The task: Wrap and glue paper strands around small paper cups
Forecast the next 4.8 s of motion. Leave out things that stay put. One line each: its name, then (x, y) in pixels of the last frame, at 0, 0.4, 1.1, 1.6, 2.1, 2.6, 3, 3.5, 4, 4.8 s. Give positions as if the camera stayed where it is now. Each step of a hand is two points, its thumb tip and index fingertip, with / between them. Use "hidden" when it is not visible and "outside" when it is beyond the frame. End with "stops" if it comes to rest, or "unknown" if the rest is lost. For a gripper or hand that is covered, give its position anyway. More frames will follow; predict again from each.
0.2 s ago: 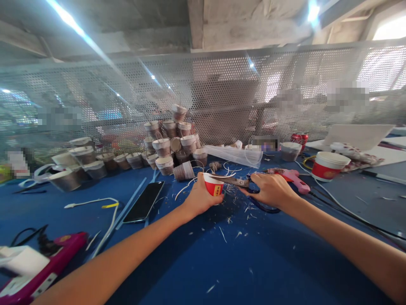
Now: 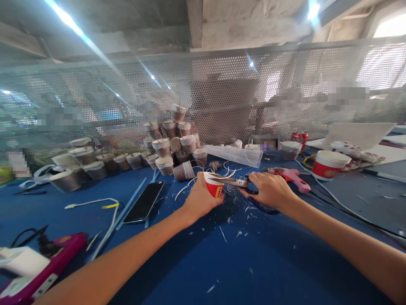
red and white paper cup: (214, 186) (213, 186) (211, 181) (211, 182) (211, 183) (211, 183) (210, 182) (210, 182) (211, 182) (209, 179)
left hand: (222, 195)/(209, 179) (222, 194)/(209, 180) (222, 193)/(216, 180) (221, 193)/(212, 179) (220, 193)/(210, 181) (218, 192)/(208, 182) (216, 192)/(206, 182) (215, 191)/(205, 182) (214, 190)/(204, 182) (218, 189)/(207, 173)

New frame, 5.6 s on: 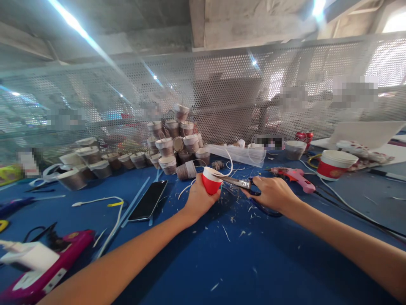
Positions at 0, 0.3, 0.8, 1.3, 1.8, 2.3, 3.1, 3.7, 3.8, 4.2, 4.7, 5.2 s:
left hand: (219, 189)/(209, 179) (219, 190)/(210, 178) (217, 188)/(207, 177) (217, 188)/(208, 176) (219, 189)/(209, 176) (219, 191)/(209, 176) (220, 191)/(210, 174) (221, 191)/(207, 172) (221, 190)/(206, 171) (223, 192)/(211, 170) (223, 192)/(213, 175) (221, 191)/(210, 176)

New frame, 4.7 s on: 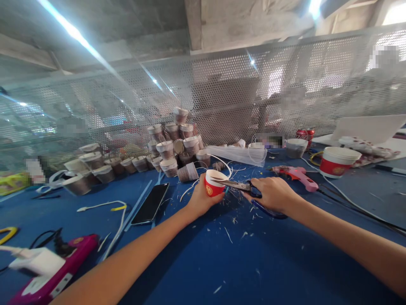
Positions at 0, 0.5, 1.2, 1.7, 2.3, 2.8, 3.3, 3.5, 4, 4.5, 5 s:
large blue-handled scissors: (249, 187) (249, 188) (249, 188) (249, 187) (248, 187) (248, 188) (247, 189) (245, 189) (252, 179) stops
left hand: (224, 193)/(214, 176) (223, 193)/(211, 177) (220, 190)/(208, 175) (221, 192)/(208, 173) (222, 193)/(211, 174) (222, 193)/(210, 173) (224, 193)/(208, 173) (225, 194)/(211, 173) (225, 194)/(214, 173) (227, 196)/(212, 179) (229, 201)/(216, 180)
right hand: (244, 191)/(254, 190) (244, 192)/(255, 191) (243, 192)/(254, 190) (243, 192)/(255, 190) (242, 192)/(255, 189) (241, 191)/(254, 190) (240, 192)/(253, 191) (239, 192)/(251, 192) (247, 181)/(256, 186) (249, 182)/(259, 181) (248, 184)/(257, 179)

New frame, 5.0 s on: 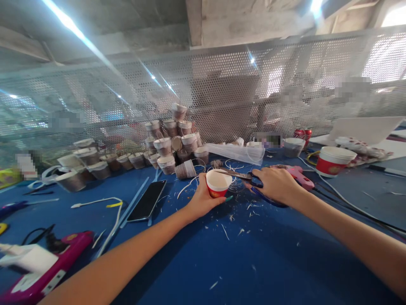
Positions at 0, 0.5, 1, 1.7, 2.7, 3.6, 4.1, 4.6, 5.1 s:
left hand: (226, 198)/(213, 177) (226, 205)/(220, 177) (222, 207)/(223, 180) (223, 206)/(222, 181) (222, 206)/(223, 182) (223, 206)/(224, 178) (225, 206)/(227, 186) (223, 206)/(220, 178) (223, 205)/(221, 179)

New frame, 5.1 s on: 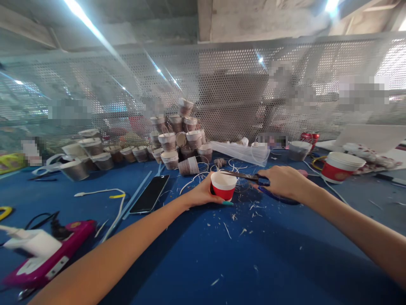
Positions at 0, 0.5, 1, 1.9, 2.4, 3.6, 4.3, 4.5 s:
left hand: (226, 203)/(225, 177) (227, 206)/(227, 176) (229, 204)/(230, 180) (229, 204)/(230, 178) (227, 205)/(230, 179) (229, 209)/(233, 183) stops

